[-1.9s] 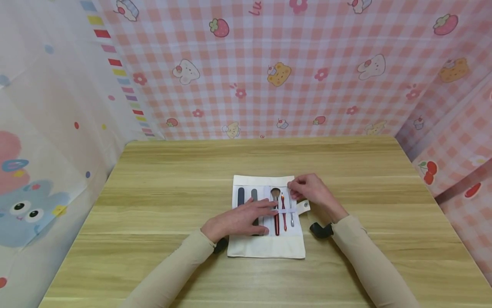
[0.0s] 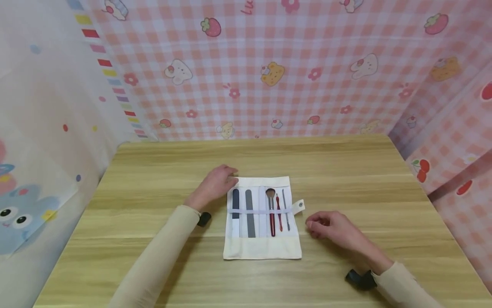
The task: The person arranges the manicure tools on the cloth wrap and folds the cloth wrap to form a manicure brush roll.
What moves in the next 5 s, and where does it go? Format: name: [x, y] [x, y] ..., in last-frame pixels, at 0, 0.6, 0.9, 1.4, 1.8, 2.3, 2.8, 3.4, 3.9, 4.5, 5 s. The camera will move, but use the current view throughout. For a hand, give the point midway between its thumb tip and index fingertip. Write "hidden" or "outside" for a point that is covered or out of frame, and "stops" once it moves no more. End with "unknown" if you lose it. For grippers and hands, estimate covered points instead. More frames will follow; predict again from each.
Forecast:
silver metal cuticle pusher: [286, 210] [286, 210] [283, 206] [275, 197] [270, 193] [265, 190] [260, 189] [256, 189] stops
left hand: [237, 175] [232, 177] [228, 180] [215, 190] [210, 199] [207, 211] [208, 223] [212, 235] [215, 241] [217, 229] [239, 235]
right hand: [302, 220] [294, 238] [294, 234] [296, 218] [295, 206] [293, 194] [290, 185] [285, 177] [284, 175] [288, 177] [285, 195]

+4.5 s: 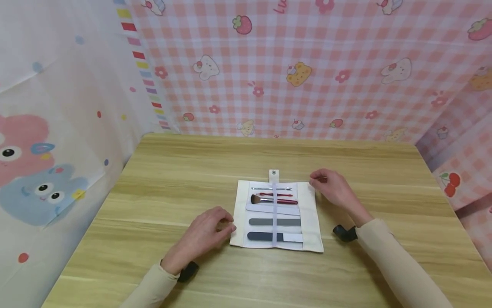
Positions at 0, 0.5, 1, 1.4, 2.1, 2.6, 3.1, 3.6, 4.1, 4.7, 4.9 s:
white cloth tool wrap: [276, 216] [276, 216] [277, 215] [276, 215] [276, 206] [277, 202] [277, 200] [277, 200] [277, 200] [277, 194] [277, 193]
left hand: [234, 223] [255, 231] [260, 235] [260, 231] [254, 215] [255, 199] [255, 189] [262, 195] [264, 205] [262, 195] [262, 190]
right hand: [306, 178] [302, 197] [296, 223] [298, 232] [299, 215] [300, 204] [301, 194] [299, 192] [292, 197] [291, 195] [291, 189]

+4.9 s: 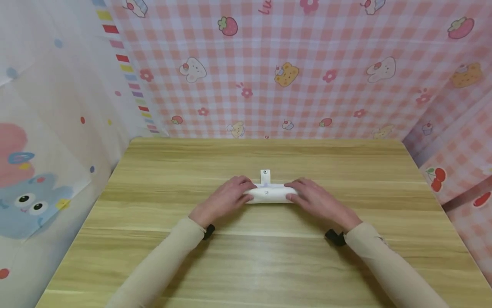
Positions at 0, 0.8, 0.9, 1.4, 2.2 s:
right hand: [283, 190] [281, 183] [279, 181] [266, 173] unknown

